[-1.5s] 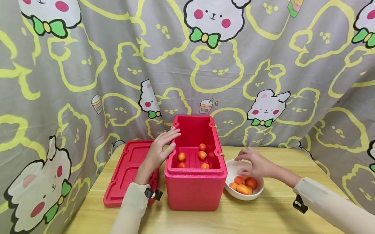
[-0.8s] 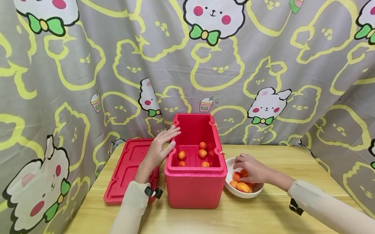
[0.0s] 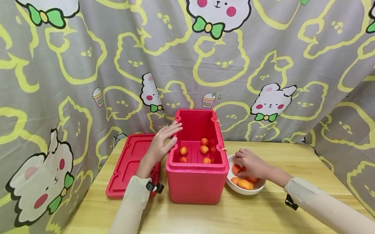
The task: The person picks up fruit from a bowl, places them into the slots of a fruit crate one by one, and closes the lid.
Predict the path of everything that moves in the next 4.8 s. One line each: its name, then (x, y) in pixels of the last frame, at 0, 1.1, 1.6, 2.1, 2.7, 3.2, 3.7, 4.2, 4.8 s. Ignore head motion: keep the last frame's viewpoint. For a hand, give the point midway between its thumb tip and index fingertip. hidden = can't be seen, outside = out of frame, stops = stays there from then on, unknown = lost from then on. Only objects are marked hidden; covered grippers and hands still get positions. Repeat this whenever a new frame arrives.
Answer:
red-orange small fruit: (236, 169) (234, 164) (236, 156) (238, 143) (238, 129) (226, 126) (213, 130) (204, 137) (200, 141)
right hand: (238, 172) (234, 167) (237, 159) (240, 145) (240, 132) (228, 127) (214, 132) (206, 139) (203, 142)

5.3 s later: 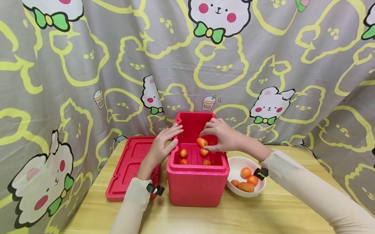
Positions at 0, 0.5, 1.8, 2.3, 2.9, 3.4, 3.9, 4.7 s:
red-orange small fruit: (202, 142) (192, 157) stops
orange small fruit: (236, 183) (236, 183) (236, 183) (236, 183) (236, 183) (236, 183) (233, 180) (232, 172)
right hand: (203, 145) (201, 142) (220, 136) (231, 145) (234, 171) (234, 179) (234, 181) (231, 175)

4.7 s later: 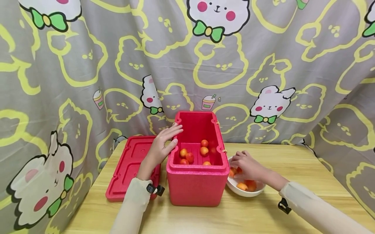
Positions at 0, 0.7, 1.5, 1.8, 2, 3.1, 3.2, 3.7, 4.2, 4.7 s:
orange small fruit: (232, 172) (236, 167) (235, 151) (235, 140) (237, 131) (222, 122) (218, 124) (207, 133) (203, 140) (196, 164)
right hand: (231, 174) (237, 169) (236, 153) (238, 143) (240, 135) (224, 124) (221, 126) (209, 134) (205, 142) (203, 142)

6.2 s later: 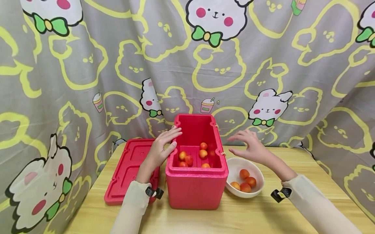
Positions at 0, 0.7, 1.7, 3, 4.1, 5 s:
yellow-orange small fruit: (235, 186) (235, 186) (234, 179) (230, 165) (231, 134) (220, 127)
right hand: (230, 148) (234, 176) (234, 182) (232, 168) (235, 138) (223, 129)

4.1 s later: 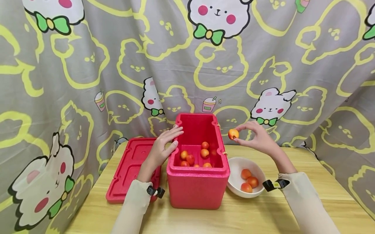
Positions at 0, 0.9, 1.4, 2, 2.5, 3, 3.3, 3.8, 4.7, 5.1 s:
yellow-orange small fruit: (233, 134) (221, 126) (211, 128) (202, 133) (198, 137) (206, 160) stops
right hand: (237, 138) (224, 129) (214, 130) (205, 135) (201, 139) (201, 138) (202, 138) (211, 135) (234, 155) (241, 168)

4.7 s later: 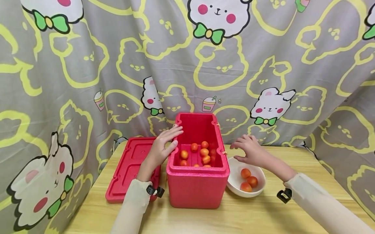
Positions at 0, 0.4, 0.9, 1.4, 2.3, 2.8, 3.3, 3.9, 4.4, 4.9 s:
deep orange small fruit: (246, 174) (246, 174) (244, 172) (243, 171) (233, 168) (237, 156) (237, 135) (234, 125) (223, 123) (209, 128)
right hand: (234, 155) (241, 167) (245, 172) (243, 174) (234, 170) (238, 157) (240, 137) (237, 126) (225, 124) (211, 129)

